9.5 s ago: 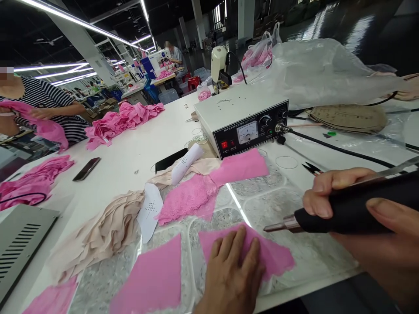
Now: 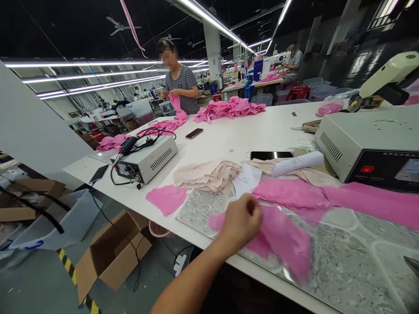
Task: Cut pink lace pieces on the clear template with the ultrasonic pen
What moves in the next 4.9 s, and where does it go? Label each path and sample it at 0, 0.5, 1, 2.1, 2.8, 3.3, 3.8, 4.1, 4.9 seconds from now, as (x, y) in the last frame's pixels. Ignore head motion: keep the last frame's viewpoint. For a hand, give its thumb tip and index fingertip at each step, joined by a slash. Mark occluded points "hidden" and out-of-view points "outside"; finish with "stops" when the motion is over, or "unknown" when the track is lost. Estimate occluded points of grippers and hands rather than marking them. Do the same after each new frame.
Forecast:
layered pink lace piece: (283, 237) (250, 231) (248, 231) (222, 218) (164, 201) (167, 194) stops
sheer pink lace piece: hidden hidden hidden hidden hidden (284, 190) (280, 192) (254, 223) (246, 216)
left hand: (256, 210)/(262, 211) (216, 221)/(221, 220) (222, 227)/(228, 216) (191, 200)/(195, 198) (177, 189)/(183, 189) (268, 191)/(268, 185) (254, 196)/(254, 202) (230, 217)/(229, 222) (265, 192)/(264, 187)

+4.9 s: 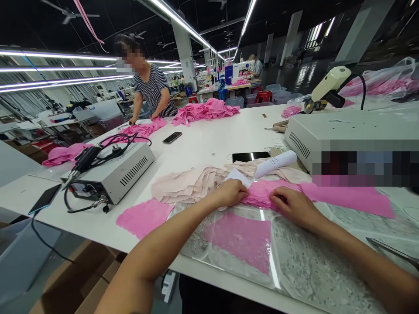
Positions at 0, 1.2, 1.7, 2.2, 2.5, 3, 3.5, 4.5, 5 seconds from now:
sheer pink lace piece: (262, 194) (326, 251) (364, 274) (370, 272) (368, 271) (365, 276) stops
plain pink fabric piece: (350, 198) (350, 198) (350, 198) (350, 198) (350, 198) (352, 189) (352, 188) (256, 199) (240, 236)
left hand: (252, 197)/(250, 192) (296, 253)/(299, 250) (329, 288)/(330, 265) (315, 274)/(319, 257) (322, 275)/(327, 269) (326, 196)/(321, 188) (334, 187)/(329, 179) (247, 206)/(247, 211) (217, 243)/(216, 244)
right hand: (266, 196)/(273, 200) (369, 248)/(358, 236) outside/(402, 273) unknown

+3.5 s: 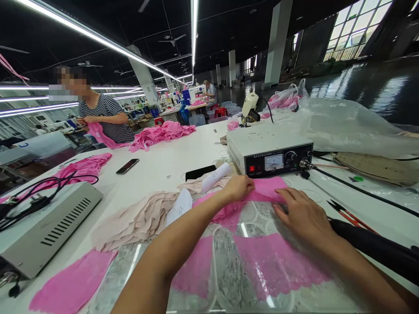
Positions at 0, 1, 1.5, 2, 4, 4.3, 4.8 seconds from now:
plain pink fabric piece: (267, 188) (192, 223) (178, 269) (188, 267) (186, 251) stops
plain pink fabric piece: hidden (242, 207) (242, 207) (251, 195) (280, 259) (284, 259) (281, 262)
left hand: (258, 191)/(255, 184) (186, 232)/(188, 237) (159, 287)/(161, 286) (169, 292)/(180, 280) (258, 247)/(265, 237) (260, 282)/(270, 271) (261, 275)/(270, 273)
right hand: (277, 202)/(274, 194) (207, 234)/(204, 237) (200, 274)/(191, 273) (255, 199)/(258, 196) (305, 253)/(319, 273) (311, 259)/(329, 281) (324, 264)/(326, 268)

